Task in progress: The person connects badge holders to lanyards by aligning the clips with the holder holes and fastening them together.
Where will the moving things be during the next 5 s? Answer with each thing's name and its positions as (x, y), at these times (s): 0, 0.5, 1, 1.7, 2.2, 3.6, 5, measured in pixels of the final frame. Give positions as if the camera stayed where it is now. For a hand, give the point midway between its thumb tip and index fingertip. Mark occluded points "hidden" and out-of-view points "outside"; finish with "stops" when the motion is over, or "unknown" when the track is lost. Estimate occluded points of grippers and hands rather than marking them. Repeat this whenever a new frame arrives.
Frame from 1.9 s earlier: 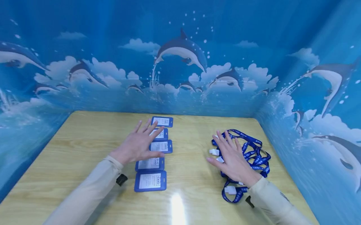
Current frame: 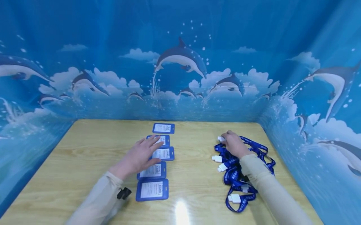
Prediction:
blue badge holder: (164, 128) (164, 128) (164, 128) (164, 128) hidden (169, 131) (172, 132)
blue lanyard with white clip: (248, 143) (247, 142) (243, 141) (238, 139) (234, 140) (227, 139) (226, 138)
left hand: (161, 151) (159, 143) (164, 139) (165, 135) unknown
right hand: (221, 140) (215, 132) (208, 130) (199, 131) (193, 132) (185, 134) (185, 133)

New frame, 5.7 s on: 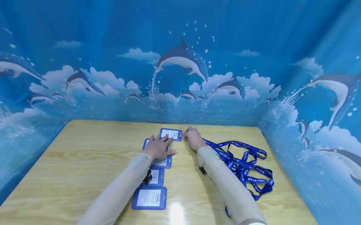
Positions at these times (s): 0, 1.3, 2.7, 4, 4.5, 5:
blue badge holder: hidden hidden (159, 147) (166, 147) stops
blue lanyard with white clip: (227, 144) (232, 150) stops
blue lanyard with white clip: hidden (230, 166) (227, 157) stops
left hand: (174, 144) (173, 142) (164, 152) (171, 154) (172, 154) unknown
right hand: (181, 136) (221, 150) (208, 147) (189, 146) (186, 147) (185, 148)

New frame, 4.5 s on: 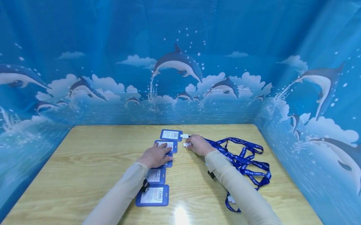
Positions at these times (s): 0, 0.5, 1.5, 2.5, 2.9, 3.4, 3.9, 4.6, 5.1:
blue lanyard with white clip: (222, 151) (222, 151) (220, 150) (214, 155) stops
blue lanyard with white clip: (225, 163) (225, 163) (225, 163) (225, 163) (225, 163) (223, 162) (216, 157) (212, 157) (212, 158)
right hand: (185, 146) (184, 147) (182, 145) (208, 129) (209, 151) (205, 161) (197, 154) (190, 156) (187, 158)

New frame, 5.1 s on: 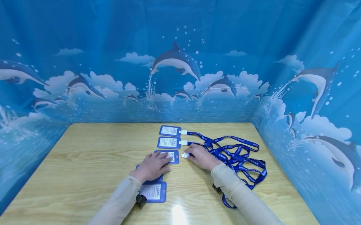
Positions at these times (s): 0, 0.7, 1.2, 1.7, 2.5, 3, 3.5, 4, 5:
blue badge holder: (152, 175) (152, 175) (152, 175) (152, 175) (152, 175) (153, 172) (153, 171) (155, 171) (165, 170)
blue lanyard with white clip: hidden hidden hidden hidden (246, 181) (246, 170) (233, 165) (229, 162) (225, 164)
left hand: (171, 164) (174, 163) (175, 162) (173, 156) (159, 162) (158, 169) (158, 177) (161, 178) (170, 178)
right hand: (185, 156) (182, 155) (182, 155) (195, 141) (237, 176) (233, 170) (215, 165) (199, 164) (189, 168)

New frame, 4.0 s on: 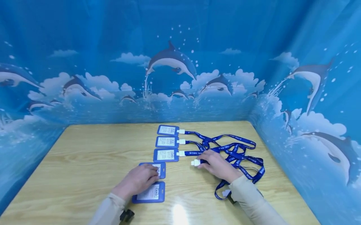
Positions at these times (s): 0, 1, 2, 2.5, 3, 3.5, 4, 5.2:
blue badge holder: (153, 171) (163, 170) (168, 168) stops
blue badge holder: (149, 193) (149, 193) (149, 193) (149, 193) (149, 193) (149, 193) (154, 191) (159, 189)
blue lanyard with white clip: (227, 161) (222, 162) (221, 161) (220, 160) (212, 160) stops
blue lanyard with white clip: (226, 191) (226, 191) (226, 191) (226, 191) (226, 191) (234, 187) (247, 178) (248, 177)
left hand: (158, 178) (168, 178) (174, 179) (177, 178) (177, 177) (176, 176) (171, 182) (163, 199)
right hand: (197, 164) (187, 167) (184, 167) (182, 165) (202, 151) (226, 185) (230, 188) (203, 176)

